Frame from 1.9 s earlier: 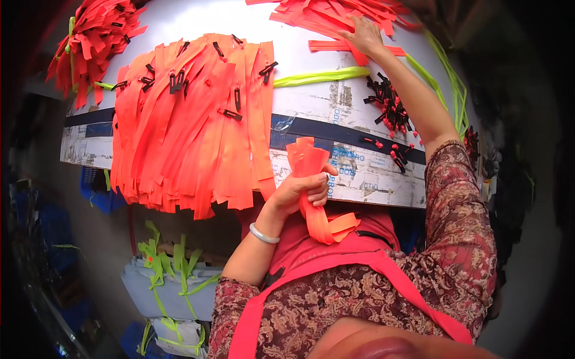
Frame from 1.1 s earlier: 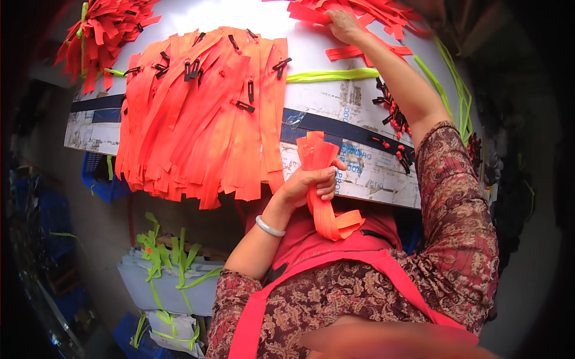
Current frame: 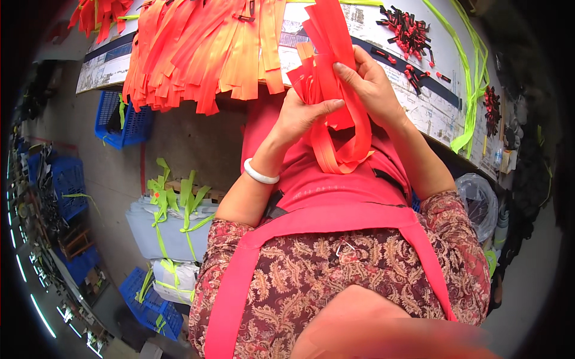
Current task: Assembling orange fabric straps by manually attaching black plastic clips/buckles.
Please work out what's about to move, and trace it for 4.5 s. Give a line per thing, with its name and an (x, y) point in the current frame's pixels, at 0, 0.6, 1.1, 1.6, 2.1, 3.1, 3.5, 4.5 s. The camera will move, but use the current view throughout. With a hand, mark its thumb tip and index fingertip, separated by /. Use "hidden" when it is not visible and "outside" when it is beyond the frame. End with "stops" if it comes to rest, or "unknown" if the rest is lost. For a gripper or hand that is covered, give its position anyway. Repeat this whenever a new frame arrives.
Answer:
bundle of orange straps: (316, 103) (307, 99) (312, 108) (316, 108) (318, 107) (319, 77) (153, 175) hidden
few loose orange straps: (340, 58) (333, 87) (329, 79) (330, 65) hidden hidden hidden hidden
left hand: (339, 105)/(334, 80) (310, 81)/(315, 76) (297, 69)/(310, 62) (326, 86)/(319, 67) (331, 90)/(326, 72) (348, 41)/(357, 37) (135, 154)/(136, 154) (252, 171)/(248, 178)
right hand: (338, 65)/(328, 51) (327, 92)/(319, 85) (330, 86)/(328, 84) (334, 64)/(332, 63) (335, 99)/(339, 101) (295, 103)/(293, 94) (378, 137)/(379, 138) (390, 181)/(388, 182)

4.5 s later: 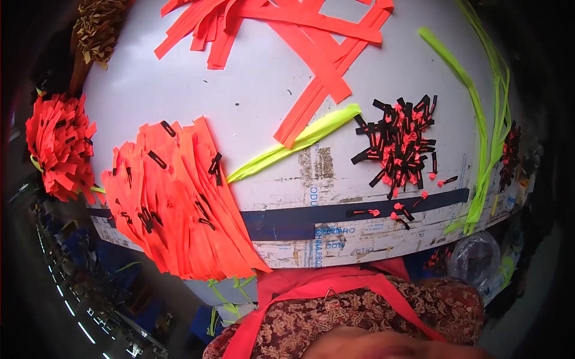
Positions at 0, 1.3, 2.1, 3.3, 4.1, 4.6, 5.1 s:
bundle of orange straps: hidden (270, 321) (291, 321) (283, 312) (294, 310) (293, 309) (292, 302)
left hand: (274, 269)/(273, 269) (293, 323)/(293, 320) (311, 322)/(309, 314) (302, 307)/(298, 300) (318, 306)/(317, 296) (318, 306)/(317, 298) (314, 302)/(312, 299)
right hand: (399, 235)/(398, 233) (300, 324)/(284, 318) (325, 318)/(318, 310) (310, 313)/(310, 306) (305, 311)/(301, 298) (307, 306)/(301, 303) (393, 191)/(428, 166)

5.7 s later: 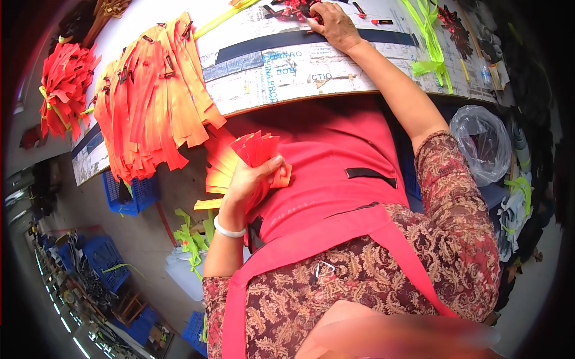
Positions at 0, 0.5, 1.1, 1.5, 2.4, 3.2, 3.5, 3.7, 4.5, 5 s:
bundle of orange straps: (252, 163) (248, 164) (244, 153) (240, 137) (240, 141) (244, 151) (244, 158) (250, 157) (252, 156) (259, 156)
handful of black clips: (314, 13) (328, 7) (354, 15) (314, 70) (304, 129) (320, 181) (298, 178) (284, 181) (273, 185) (266, 194)
single black clip: hidden hidden hidden (289, 39) (276, 109) (282, 124) (285, 129) (294, 125) (304, 126) (303, 129)
left hand: (283, 157)/(280, 162) (280, 158)/(277, 156) (273, 142)/(273, 143) (260, 121)/(264, 121) (269, 133)/(264, 122) (272, 144)/(270, 133) (275, 152)/(272, 140) (282, 153)/(280, 140) (281, 146)/(279, 138) (289, 149)/(287, 140)
right hand: (311, 22)/(316, 10) (326, 12)/(333, 14) outside (309, 37)/(289, 40) (312, 71)/(309, 87) (310, 172)/(320, 174) (290, 142)/(285, 145) (286, 139)/(281, 139) (294, 137)/(291, 133) (293, 141)/(289, 134)

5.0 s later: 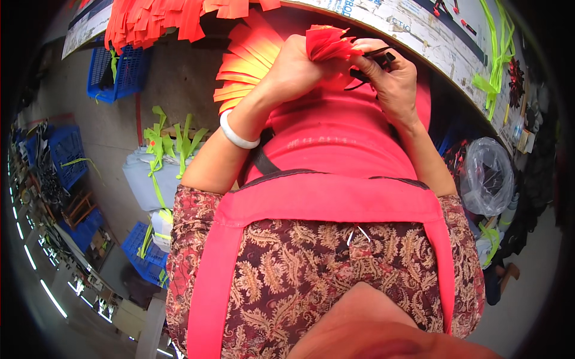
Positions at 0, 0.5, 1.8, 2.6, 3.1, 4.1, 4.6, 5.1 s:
bundle of orange straps: (305, 54) (295, 48) (277, 43) (280, 50) (277, 49) (283, 53) (277, 51) (273, 51)
handful of black clips: (373, 67) (365, 70) (356, 77) (355, 82) (350, 81) (349, 80) (346, 77) (344, 78)
single black clip: (373, 52) (358, 62) (313, 80) (315, 92) (312, 89) (313, 93) (311, 88) (297, 80)
left hand: (344, 63)/(346, 53) (337, 54)/(337, 46) (315, 49)/(316, 46) (317, 65)/(317, 59) (311, 61)/(311, 58) (314, 66)/(314, 63) (310, 62)/(312, 58) (293, 52)/(302, 56)
right hand: (357, 56)/(355, 48) (350, 64)/(342, 51) (339, 59)/(336, 62) (333, 71)/(339, 74) (328, 71)/(336, 77) (328, 75)/(334, 76) (325, 69)/(331, 70) (324, 66)/(329, 64)

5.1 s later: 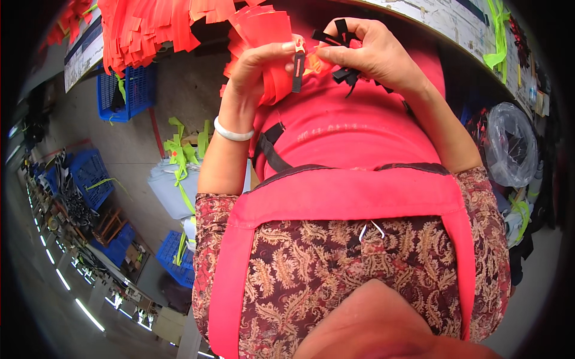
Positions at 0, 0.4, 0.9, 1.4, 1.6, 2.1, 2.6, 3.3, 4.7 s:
bundle of orange straps: (268, 45) (271, 46) (274, 47) (274, 42) (274, 44) (276, 45) (264, 43) (268, 46) (266, 59)
handful of black clips: (344, 58) (342, 61) (345, 59) (346, 53) (347, 55) (347, 54) (353, 53) (335, 57) (344, 81)
single black clip: (298, 69) (306, 79) (314, 81) (314, 73) (316, 73) (328, 67) (274, 67) (268, 63) (265, 42)
left hand: (288, 42)/(298, 44) (294, 48)/(304, 51) (306, 55)/(307, 49) (306, 48)/(306, 42) (305, 49)/(307, 43) (305, 46)/(307, 40) (283, 46)/(297, 39) (268, 50)/(297, 45) (282, 44)/(292, 46)
right hand: (320, 50)/(326, 47) (317, 56)/(330, 59) (323, 59)/(329, 58) (324, 46)/(324, 42) (324, 45)/(323, 42) (323, 41)/(324, 42) (329, 35)/(327, 34) (311, 44)/(307, 41) (315, 78)/(303, 61)

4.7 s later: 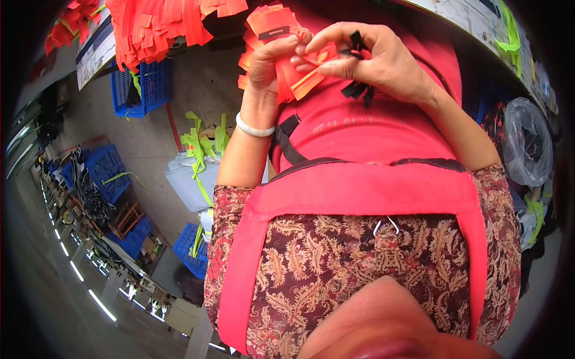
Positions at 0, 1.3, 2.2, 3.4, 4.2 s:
bundle of orange straps: (277, 49) (267, 42) (269, 43) (284, 42) (273, 36)
handful of black clips: (358, 70) (356, 56) (352, 56) (355, 47) (360, 42)
single black clip: (275, 33) (318, 72) (325, 72) hidden (334, 42)
left hand: (292, 34)/(303, 36) (296, 41)/(303, 35) (307, 47)/(308, 37) (330, 44)/(329, 24) (324, 39)/(322, 24)
right hand: (327, 67)/(314, 50) (325, 44)/(324, 44) (329, 45)/(337, 52) (336, 39)/(335, 29) (339, 38)/(337, 24)

